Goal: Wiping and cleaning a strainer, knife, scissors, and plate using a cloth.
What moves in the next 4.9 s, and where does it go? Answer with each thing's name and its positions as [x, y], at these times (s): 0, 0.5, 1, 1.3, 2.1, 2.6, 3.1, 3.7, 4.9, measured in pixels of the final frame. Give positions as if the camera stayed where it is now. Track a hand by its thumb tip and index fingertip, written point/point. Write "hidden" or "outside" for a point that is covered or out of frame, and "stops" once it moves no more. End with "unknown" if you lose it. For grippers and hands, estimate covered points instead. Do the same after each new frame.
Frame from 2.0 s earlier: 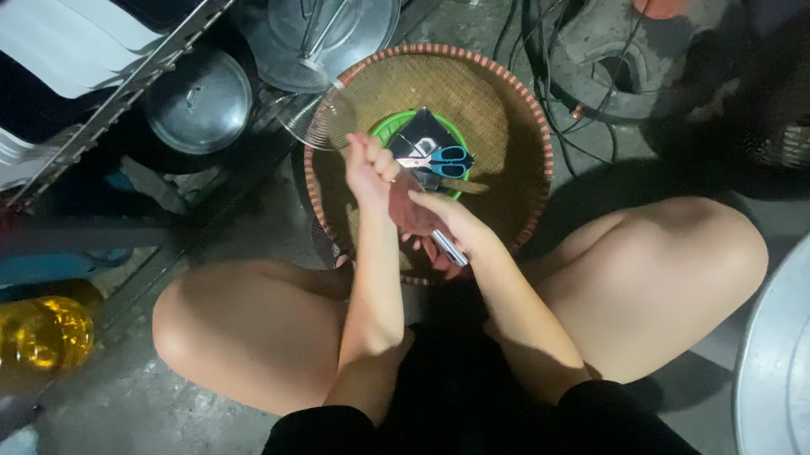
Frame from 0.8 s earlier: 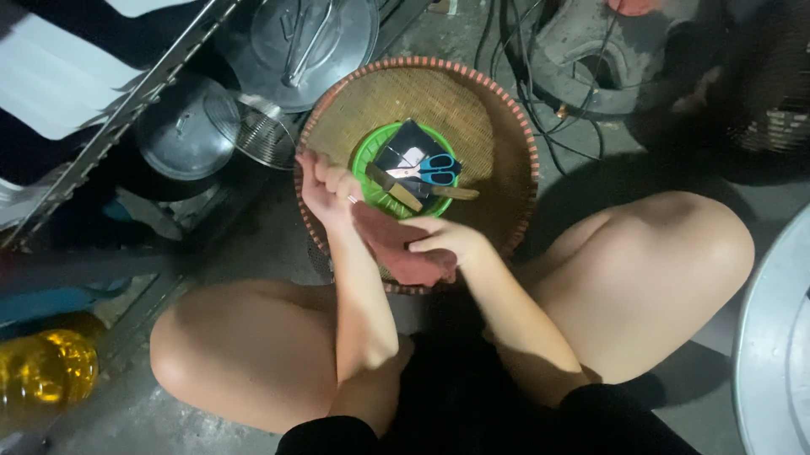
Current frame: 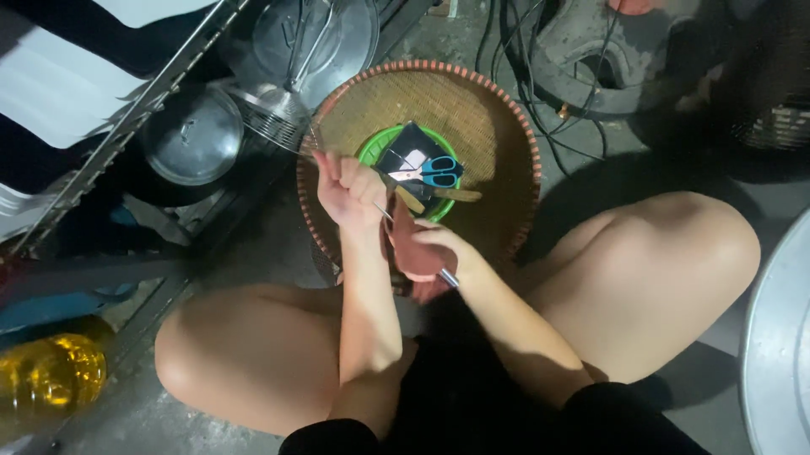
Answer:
wire skimmer strainer: [281, 126] [261, 130] [280, 131] [221, 167] [350, 111] [340, 132] [413, 135] [232, 146] [421, 105]
reddish-brown cloth: [418, 253] [410, 249] [402, 251] [411, 246] [400, 230] [399, 232] [416, 227] [399, 269] [426, 104]
left hand: [314, 151]/[333, 179] [298, 151]/[324, 163] [320, 158]/[332, 168] [262, 176]/[283, 183] [369, 148]/[386, 143] [348, 147]/[365, 145] [409, 155]/[425, 160] [266, 150]/[277, 148] [426, 204]/[420, 211]
right hand: [418, 233]/[396, 227] [398, 253]/[402, 250] [394, 246]/[393, 251] [404, 240]/[411, 253] [401, 230]/[395, 219] [400, 230]/[405, 225] [416, 206]/[409, 205] [398, 276]/[383, 267] [438, 78]/[460, 48]

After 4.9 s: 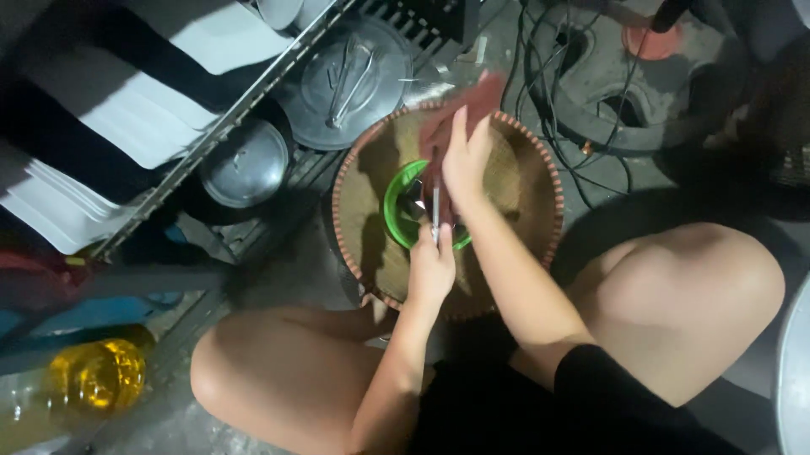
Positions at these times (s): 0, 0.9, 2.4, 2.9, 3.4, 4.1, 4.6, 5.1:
wire skimmer strainer: [443, 133] [455, 126] [458, 109] [425, 94] [455, 107] [469, 128] [425, 104] [455, 132]
reddish-brown cloth: [448, 133] [450, 112] [467, 95] [437, 147] [467, 125] [483, 122] [454, 162] [471, 146]
left hand: [445, 227]/[439, 233] [440, 231]/[438, 240] [436, 217]/[441, 253] [426, 215]/[437, 253] [443, 217]/[451, 249] [452, 230]/[453, 269] [433, 213]/[447, 243] [448, 223]/[453, 260]
right hand: [460, 109]/[482, 82] [424, 61]/[441, 37] [461, 65]/[471, 38] [441, 122]/[455, 88] [457, 93]/[467, 42] [451, 32]/[455, 58] [451, 84]/[430, 73] [421, 48]/[413, 50]

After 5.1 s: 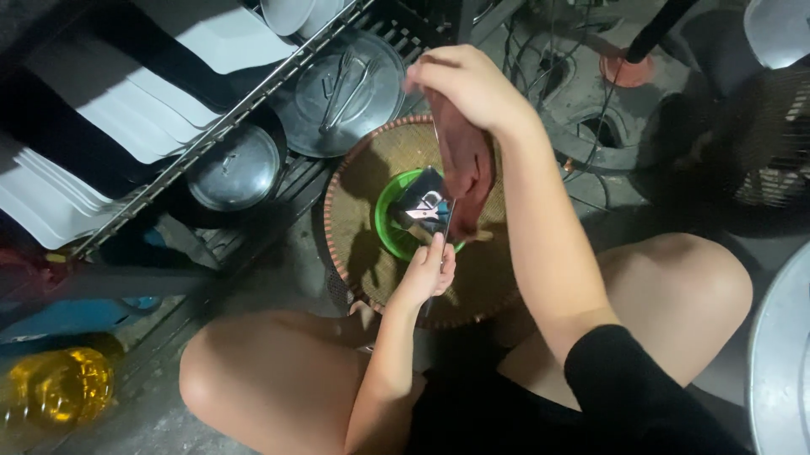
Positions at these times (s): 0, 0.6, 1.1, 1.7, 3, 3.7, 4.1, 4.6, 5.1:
wire skimmer strainer: [445, 145] [460, 151] [550, 169] [496, 143] [471, 117] [470, 163] [467, 161] [460, 142] [445, 115]
reddish-brown cloth: [464, 158] [486, 146] [534, 200] [528, 167] [479, 164] [497, 174] [486, 184] [480, 151] [469, 151]
left hand: [438, 234]/[442, 270] [450, 245]/[448, 280] [455, 233]/[450, 239] [436, 228]/[433, 246] [449, 228]/[455, 251] [433, 243]/[428, 257] [421, 237]/[413, 251] [421, 232]/[416, 245] [420, 231]/[420, 238]
right hand: [419, 64]/[410, 66] [429, 72]/[422, 109] [511, 109]/[463, 120] [563, 131]/[544, 112] [479, 138]/[489, 128] [474, 134]/[473, 118] [455, 152]/[446, 142] [463, 106]/[464, 92] [472, 90]/[478, 77]

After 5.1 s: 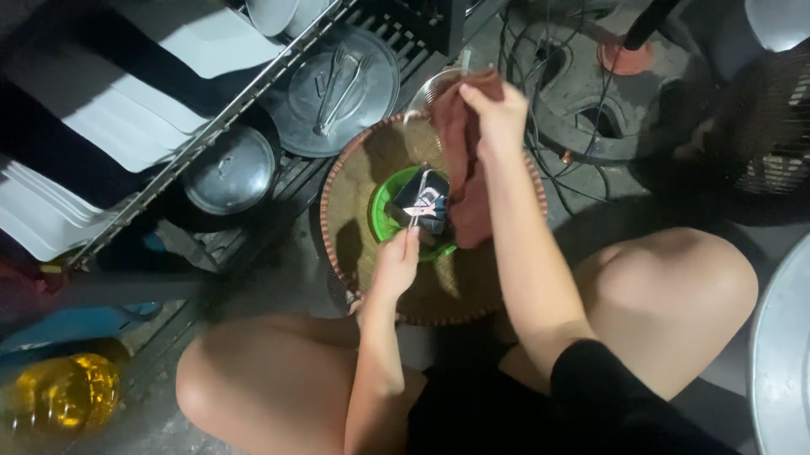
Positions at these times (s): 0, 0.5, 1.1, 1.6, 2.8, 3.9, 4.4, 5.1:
wire skimmer strainer: [438, 114] [412, 107] [408, 108] [408, 105] [443, 68] [462, 61] [411, 69] [462, 48]
reddish-brown cloth: [463, 149] [401, 157] [402, 177] [399, 196] [418, 201] [439, 165] [408, 201] [443, 156]
left hand: [415, 231]/[416, 238] [417, 227]/[423, 249] [422, 226]/[429, 251] [416, 221]/[424, 244] [419, 232]/[409, 232] [420, 225]/[409, 228] [410, 226]/[395, 227] [426, 222]/[416, 222]
right hand: [465, 88]/[471, 74] [410, 136]/[410, 128] [399, 147]/[397, 139] [401, 172]/[397, 169] [416, 191]/[425, 174] [438, 123]/[450, 105] [402, 197]/[413, 174] [443, 113]/[465, 84]

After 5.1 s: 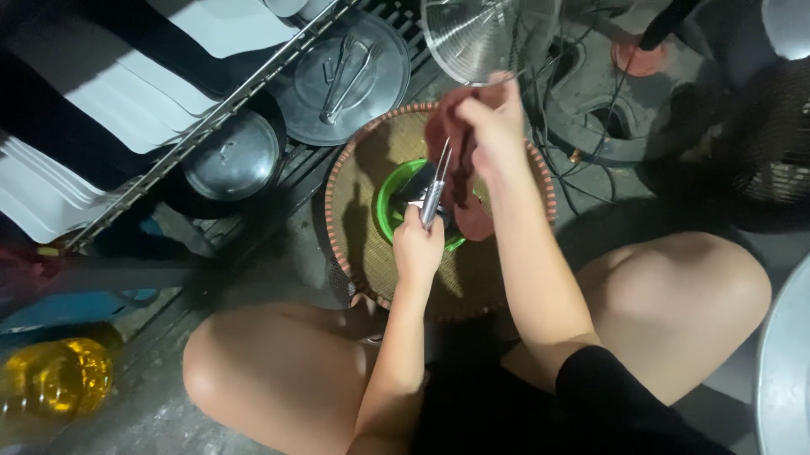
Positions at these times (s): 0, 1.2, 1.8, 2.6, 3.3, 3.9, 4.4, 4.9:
wire skimmer strainer: [481, 40] [426, 30] outside outside outside hidden hidden hidden
reddish-brown cloth: [458, 149] [445, 218] [411, 195] [375, 103] [368, 80] [504, 145] [494, 155] [425, 177]
large knife with wooden handle: hidden hidden hidden [416, 207] [416, 207] [416, 207] [420, 198] [392, 91]
left hand: [436, 216]/[426, 215] [427, 216]/[431, 199] [350, 125]/[364, 110] [332, 25]/[334, 22] [355, 43]/[304, 41] [430, 213]/[432, 221] [440, 203]/[451, 203] [401, 158]/[405, 151]
right hand: [461, 105]/[485, 77] [420, 186]/[414, 182] [360, 116]/[362, 105] outside [377, 28]/[356, 40] [576, 74]/[534, 81] [573, 97]/[529, 98] [409, 174]/[419, 152]

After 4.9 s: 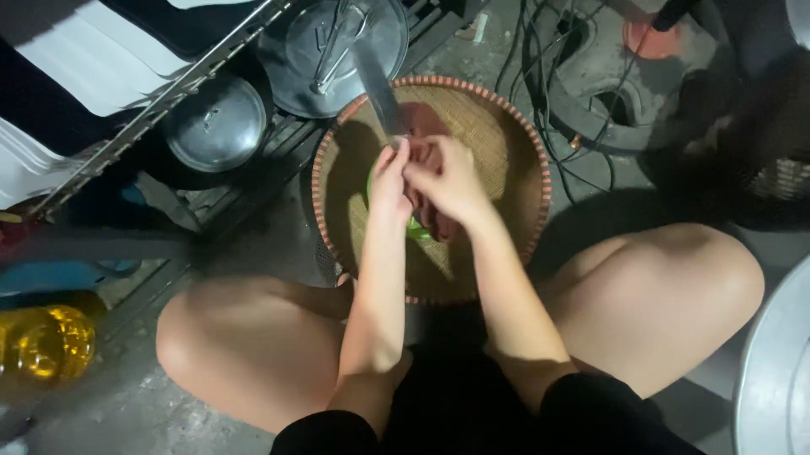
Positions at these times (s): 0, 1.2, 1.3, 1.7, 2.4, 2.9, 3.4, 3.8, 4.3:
reddish-brown cloth: [425, 171] [432, 225] [427, 222] [426, 185] [431, 180] [480, 152] [434, 174] [471, 132] [425, 142]
large knife with wooden handle: [383, 104] [403, 123] [403, 123] [416, 99] [420, 103] [415, 154] [432, 127] [403, 144] [394, 99]
left hand: [401, 148]/[406, 141] [414, 153]/[423, 143] [413, 147]/[425, 142] [398, 140]/[416, 140] [415, 163]/[409, 156] [414, 184]/[399, 200] [411, 179]/[396, 192] [418, 174]/[408, 189] [408, 170]/[398, 186]
right hand: [408, 168]/[419, 144] [439, 177]/[424, 167] [432, 177]/[424, 164] [424, 156]/[432, 143] [427, 153]/[429, 143] [489, 119]/[496, 108] [431, 150]/[436, 138] [470, 92]/[478, 85] [423, 109]/[433, 97]

